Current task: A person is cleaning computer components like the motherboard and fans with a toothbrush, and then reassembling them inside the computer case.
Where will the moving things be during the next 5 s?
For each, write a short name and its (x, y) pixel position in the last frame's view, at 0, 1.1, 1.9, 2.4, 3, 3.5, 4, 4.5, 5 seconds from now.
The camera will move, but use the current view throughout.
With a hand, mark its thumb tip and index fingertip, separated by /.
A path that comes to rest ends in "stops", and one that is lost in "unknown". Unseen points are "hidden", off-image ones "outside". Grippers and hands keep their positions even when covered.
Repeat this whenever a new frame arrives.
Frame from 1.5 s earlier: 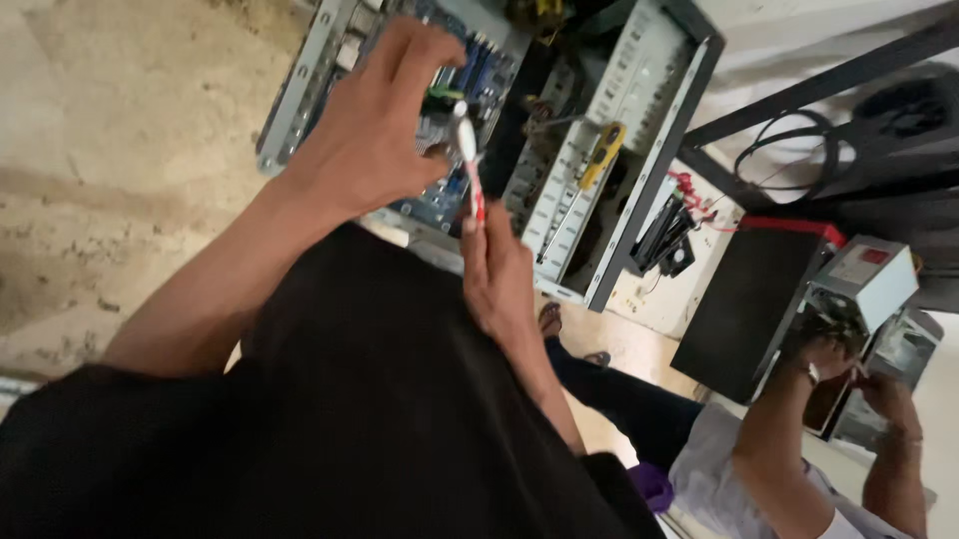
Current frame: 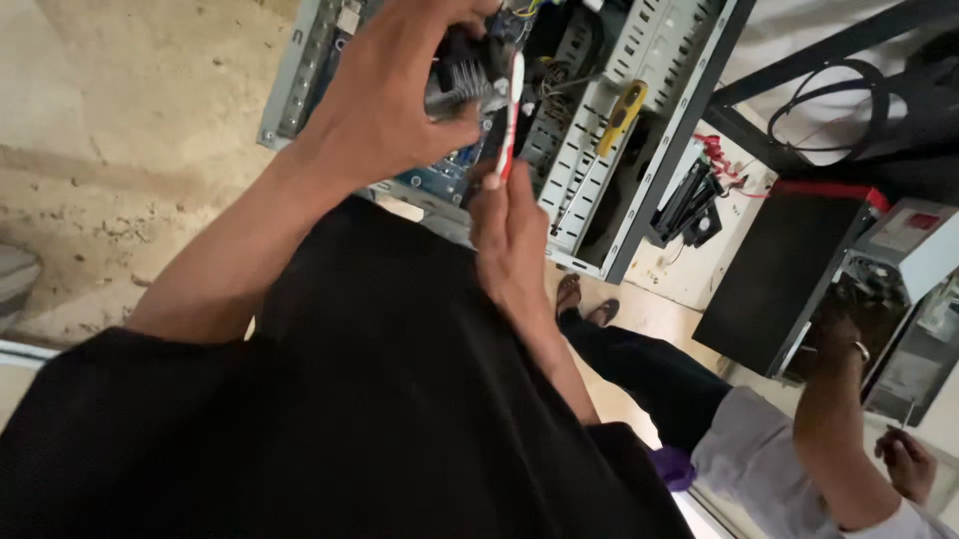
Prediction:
red and white toothbrush: (511, 123) (525, 164) (504, 168) (633, 149) (641, 106) (635, 118) stops
CPU cooler fan with heatsink: (462, 75) (561, 89) (572, 121) (413, 72) (299, 37) (554, 66) (643, 47) outside outside
left hand: (470, 97)/(490, 16) (520, 90)/(566, 54) (516, 91)/(585, 60) unknown
right hand: (498, 175)/(473, 184) (519, 212)/(495, 220) (516, 213)/(494, 222) (623, 197)/(637, 177) (614, 159)/(638, 107) (565, 152)/(616, 73) (565, 137)/(630, 55) (444, 42)/outside (407, 23)/outside

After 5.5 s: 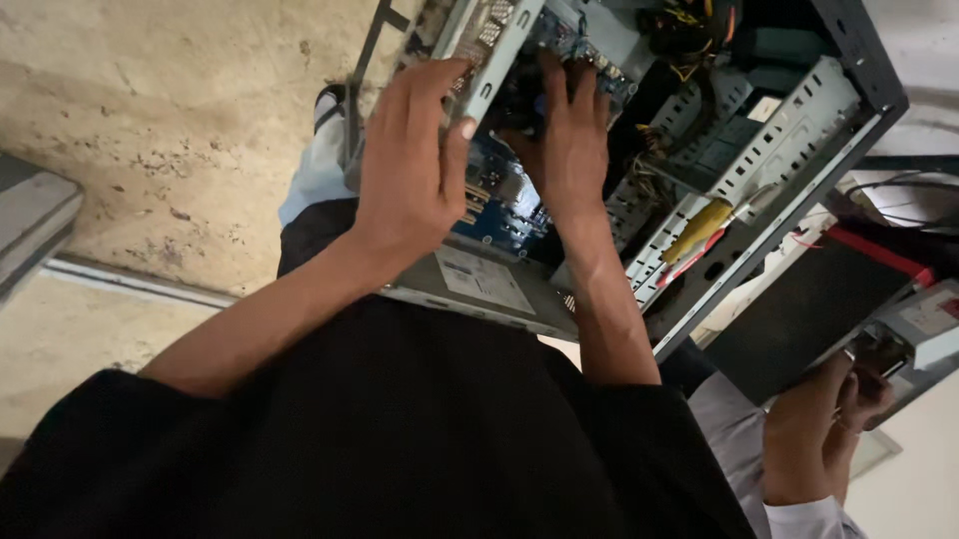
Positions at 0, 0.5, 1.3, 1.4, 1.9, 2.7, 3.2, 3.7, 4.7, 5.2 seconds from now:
CPU cooler fan with heatsink: (536, 102) (582, 128) (572, 121) (575, 121) (556, 106) (562, 91) (547, 99) stops
left hand: (467, 132)/(466, 73) (548, 115)/(570, 90) (557, 136)/(605, 92) (565, 124)/(620, 83) (562, 4)/outside (535, 0)/outside (528, 0)/outside outside outside (523, 184)/(528, 160)
right hand: (508, 132)/(543, 60) (627, 184)/(621, 156) (664, 254)/(677, 241) (655, 248)/(670, 232) (584, 118)/(604, 89) (555, 78)/(604, 55) (511, 108)/(574, 65) (570, 72)/(580, 46) (549, 35)/(538, 40) (535, 44)/(550, 29)

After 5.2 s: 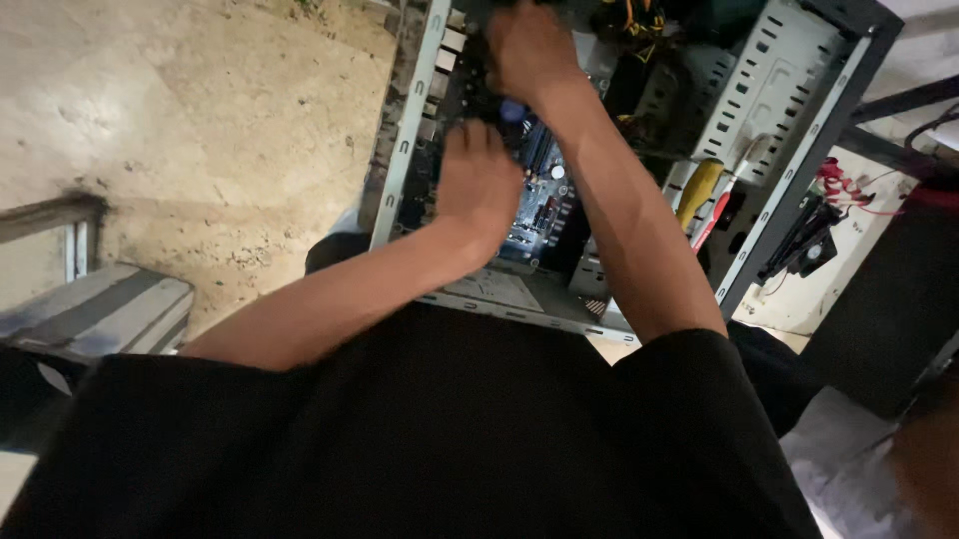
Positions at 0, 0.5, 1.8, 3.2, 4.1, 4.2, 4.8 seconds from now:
CPU cooler fan with heatsink: (512, 109) (510, 117) (491, 121) (501, 110) stops
left hand: (498, 185)/(499, 162) (487, 183)/(531, 126) (499, 201)/(520, 152) (482, 175)/(531, 114) stops
right hand: (497, 70)/(507, 54) (495, 75)/(494, 58) (483, 71)/(468, 72) (563, 81)/(545, 62) (552, 93)/(548, 85) (554, 94)/(546, 83) (559, 99)/(551, 85)

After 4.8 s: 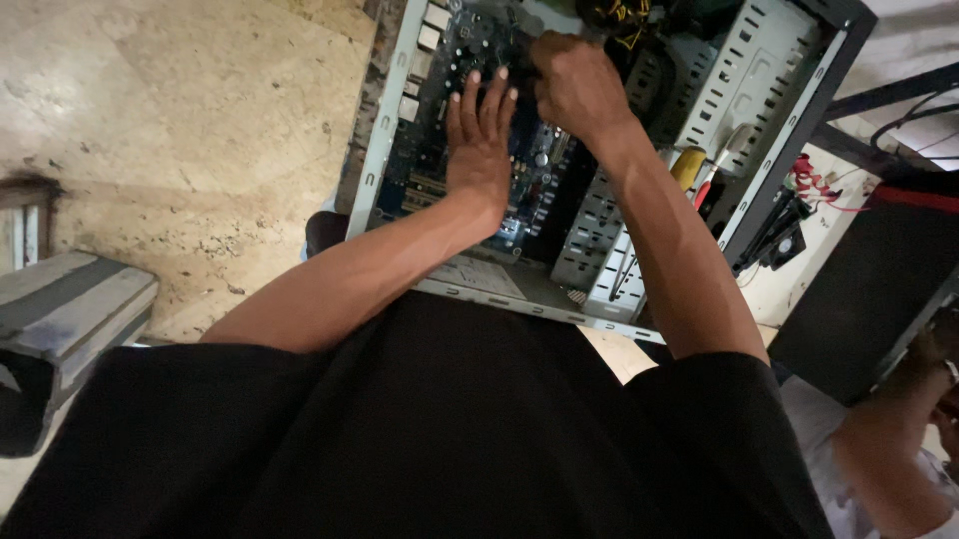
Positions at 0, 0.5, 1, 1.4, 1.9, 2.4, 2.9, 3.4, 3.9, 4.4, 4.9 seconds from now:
CPU cooler fan with heatsink: (491, 85) (488, 85) (492, 81) (507, 91) (500, 94) (502, 95) (500, 93) (497, 92) (499, 90) (500, 90) (510, 93)
left hand: (471, 151)/(516, 92) (476, 158)/(515, 94) (461, 144)/(512, 84) (482, 98)/(492, 95) (487, 92)/(495, 114) (475, 92)/(495, 85) (474, 93)/(497, 86) (465, 92)/(482, 99) (441, 110)/(451, 103) (439, 120)/(450, 125) (452, 111)/(465, 115)
right hand: (544, 76)/(536, 60) (547, 72)/(532, 60) (551, 91)/(548, 65) (509, 146)/(518, 133) (514, 146)/(521, 126) (510, 139)/(519, 134) (520, 152)/(517, 130) (511, 147)/(515, 134) (508, 127)/(506, 100) (512, 126)/(515, 101) (517, 130)/(520, 106)

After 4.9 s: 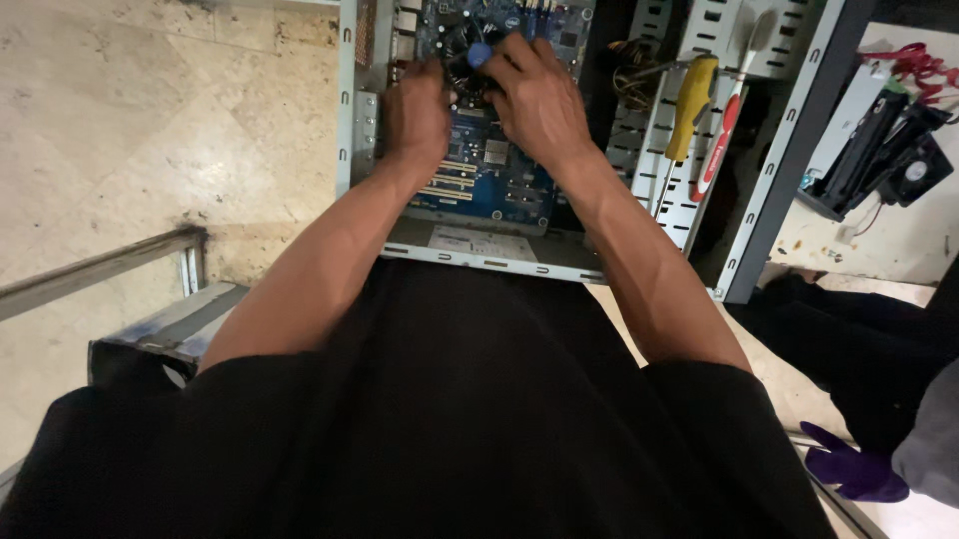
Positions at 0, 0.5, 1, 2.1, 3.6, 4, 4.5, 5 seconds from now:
left hand: (429, 87)/(442, 88) (447, 94)/(442, 89) (443, 97)/(443, 80) (434, 85)/(442, 85) (435, 86)/(444, 67) (443, 87)/(436, 50) (463, 108)/(436, 41) (455, 99)/(431, 43)
right hand: (493, 90)/(483, 63) (494, 91)/(483, 60) (499, 91)/(484, 61) (495, 91)/(486, 62) (522, 75)/(522, 31) (520, 27)/(514, 13) outside outside

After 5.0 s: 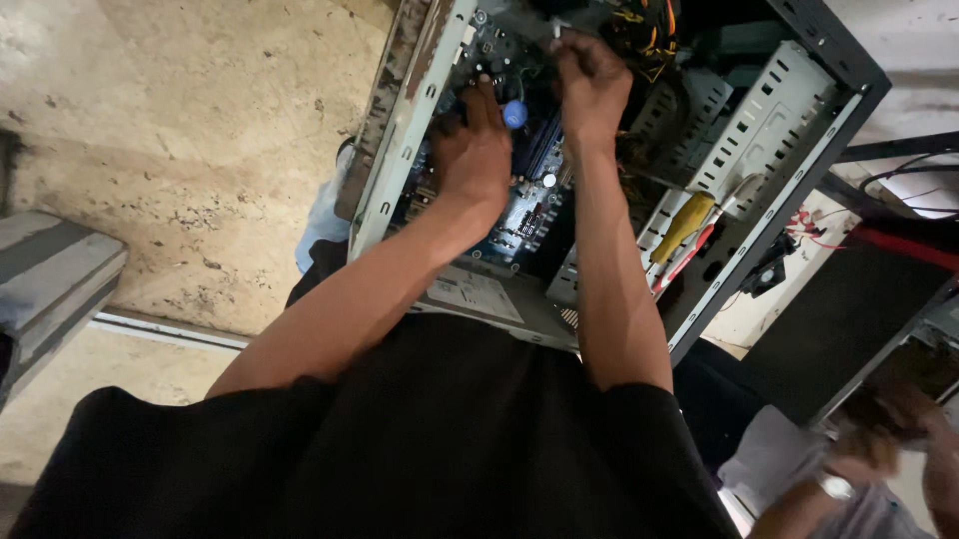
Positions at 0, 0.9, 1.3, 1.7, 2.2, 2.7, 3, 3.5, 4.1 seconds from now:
left hand: (483, 138)/(479, 79) (462, 151)/(484, 78) (463, 164)/(480, 79) (477, 170)/(482, 83) (466, 103)/(489, 109) (497, 128)/(513, 146) (483, 177)/(485, 83) (473, 151)/(483, 76) (475, 97)/(482, 102)
right hand: (556, 45)/(552, 36) (541, 37)/(548, 41) (555, 38)/(550, 46) (547, 29)/(553, 50) (549, 35)/(552, 51) (552, 31)/(545, 37) (547, 40)/(539, 49) (573, 68)/(562, 57) (594, 262)/(588, 247)

